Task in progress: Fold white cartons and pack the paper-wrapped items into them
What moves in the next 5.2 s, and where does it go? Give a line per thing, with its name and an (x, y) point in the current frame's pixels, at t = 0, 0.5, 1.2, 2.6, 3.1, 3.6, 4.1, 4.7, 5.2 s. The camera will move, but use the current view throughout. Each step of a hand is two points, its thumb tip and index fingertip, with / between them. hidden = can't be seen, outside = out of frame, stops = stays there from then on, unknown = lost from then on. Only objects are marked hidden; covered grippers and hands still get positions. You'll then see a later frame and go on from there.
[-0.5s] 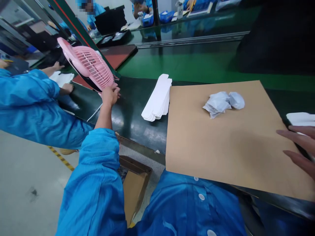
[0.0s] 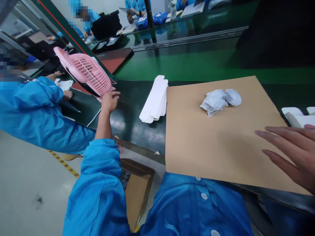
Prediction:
white carton: hidden hidden (276, 139) (270, 165) (288, 191) (281, 192) (279, 176) (274, 190) (223, 160)
paper-wrapped item: (214, 100) (214, 100) (214, 100) (214, 100) (214, 100) (214, 100) (214, 100) (214, 100) (230, 111)
pink desk fan: (87, 74) (162, 92) stops
left hand: (119, 94)/(120, 89) (135, 102)/(132, 101) (206, 155)/(201, 145) (235, 158)/(203, 125) (233, 175)/(227, 147) (227, 178)/(224, 153) (224, 173)/(224, 139) (217, 155)/(203, 134) (190, 146)/(203, 132)

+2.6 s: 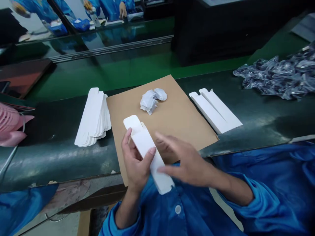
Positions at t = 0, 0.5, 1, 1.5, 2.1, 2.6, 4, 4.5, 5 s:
white carton: (149, 155) (161, 166) (159, 169) (158, 159) (158, 169) (141, 158) (137, 146) (139, 145) (197, 117)
paper-wrapped item: (148, 101) (148, 101) (148, 101) (148, 101) (148, 101) (157, 107) (167, 148) hidden hidden
left hand: (159, 147)/(134, 129) (166, 159)/(154, 140) (164, 164)/(156, 145) (162, 160)/(147, 136) (153, 149)/(141, 135) (135, 150)/(139, 133) (150, 151)/(162, 155) (151, 150)/(161, 150) (152, 158)/(156, 144)
right hand: (152, 165)/(152, 133) (158, 157)/(156, 147) (154, 151)/(153, 144) (158, 146)/(152, 146) (152, 139)/(148, 131) (155, 114)/(151, 105) (173, 151)/(164, 142) (163, 147)/(156, 136) (190, 96)/(180, 95)

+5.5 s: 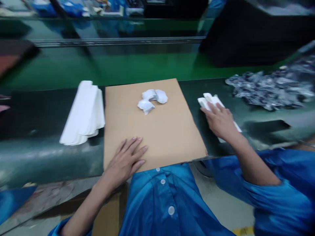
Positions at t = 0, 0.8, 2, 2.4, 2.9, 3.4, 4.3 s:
white carton: (227, 119) (240, 123) (240, 123) hidden hidden hidden hidden
white carton: (215, 120) (222, 122) stops
white carton: hidden (78, 109) (152, 152) (164, 150) (146, 145) (145, 167) (147, 171)
left hand: (143, 162)/(148, 149) (76, 112)/(69, 113) (132, 150)/(127, 148) (141, 151)/(140, 147) (154, 164)/(123, 133) (155, 158)/(148, 147) (154, 159)/(146, 136)
right hand: (209, 116)/(202, 109) (143, 149)/(136, 136) (155, 160)/(145, 138) (162, 157)/(153, 140) (155, 153)/(153, 133) (164, 121)/(156, 125) (150, 162)/(145, 148)

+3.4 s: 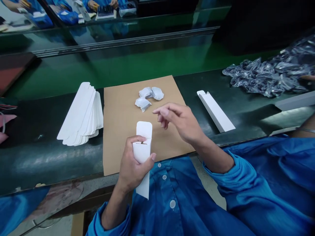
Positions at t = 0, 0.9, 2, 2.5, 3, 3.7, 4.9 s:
white carton: (143, 161) (144, 162) (147, 143) (144, 142) (145, 142) (144, 143) (214, 107)
paper-wrapped item: (143, 104) (143, 104) (165, 117) (175, 119) (182, 116) (178, 124) hidden
left hand: (152, 152)/(144, 141) (151, 153)/(141, 131) (141, 148)/(144, 136) (153, 145)/(161, 134) (158, 143)/(166, 136) (153, 147)/(165, 147) (84, 121)/(51, 106)
right hand: (155, 115)/(149, 120) (146, 155)/(140, 143) (175, 113)/(172, 113) (178, 127)/(171, 125) (193, 116)/(183, 110) (181, 129)/(176, 119) (210, 81)/(210, 71)

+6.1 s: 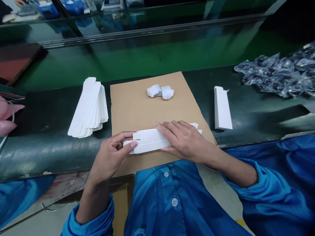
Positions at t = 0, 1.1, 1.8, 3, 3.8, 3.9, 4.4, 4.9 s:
white carton: (160, 138) (149, 151) (154, 156) (147, 140) (144, 139) (143, 138) (138, 138) (229, 110)
paper-wrapped item: (167, 93) (167, 93) (167, 93) (176, 101) (181, 137) (179, 140) hidden hidden
left hand: (139, 141)/(138, 135) (157, 140)/(143, 123) (162, 146)/(139, 124) (148, 148)/(159, 133) (154, 142)/(171, 139) (154, 143)/(170, 143) (161, 145)/(169, 144) (90, 109)/(79, 110)
right hand: (161, 147)/(155, 127) (154, 149)/(147, 130) (150, 138)/(152, 134) (180, 103)/(179, 98) (183, 138)/(179, 129) (182, 141)/(176, 132) (166, 140)/(161, 124) (223, 90)/(227, 85)

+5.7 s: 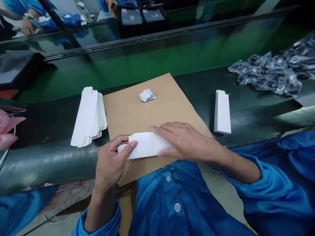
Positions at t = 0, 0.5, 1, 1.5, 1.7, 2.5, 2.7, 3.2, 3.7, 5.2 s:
white carton: (155, 144) (164, 143) (137, 140) (147, 159) (150, 163) (153, 162) (147, 143) (150, 141) (143, 147) (238, 114)
paper-wrapped item: (147, 96) (147, 96) (147, 96) (147, 96) (147, 96) (147, 96) (148, 96) (176, 119) (182, 126) hidden
brown cardboard sheet: (155, 123) (155, 123) (155, 123) (155, 123) (155, 123) (155, 123) (155, 123) (155, 123) (155, 123) (159, 129)
left hand: (132, 142)/(130, 140) (136, 145)/(136, 141) (150, 146)/(125, 128) (156, 151)/(147, 139) (158, 149)/(146, 135) (149, 141)/(138, 128) (127, 129)/(126, 122) (158, 150)/(167, 137) (156, 146)/(170, 142) (135, 146)/(126, 136)
right hand: (161, 147)/(150, 130) (164, 147)/(154, 135) (151, 155)/(149, 134) (155, 119)/(153, 125) (145, 138)/(148, 136) (148, 133)/(142, 128) (151, 97)/(142, 93) (178, 123)/(176, 119) (185, 133)/(181, 124) (228, 87)/(231, 86)

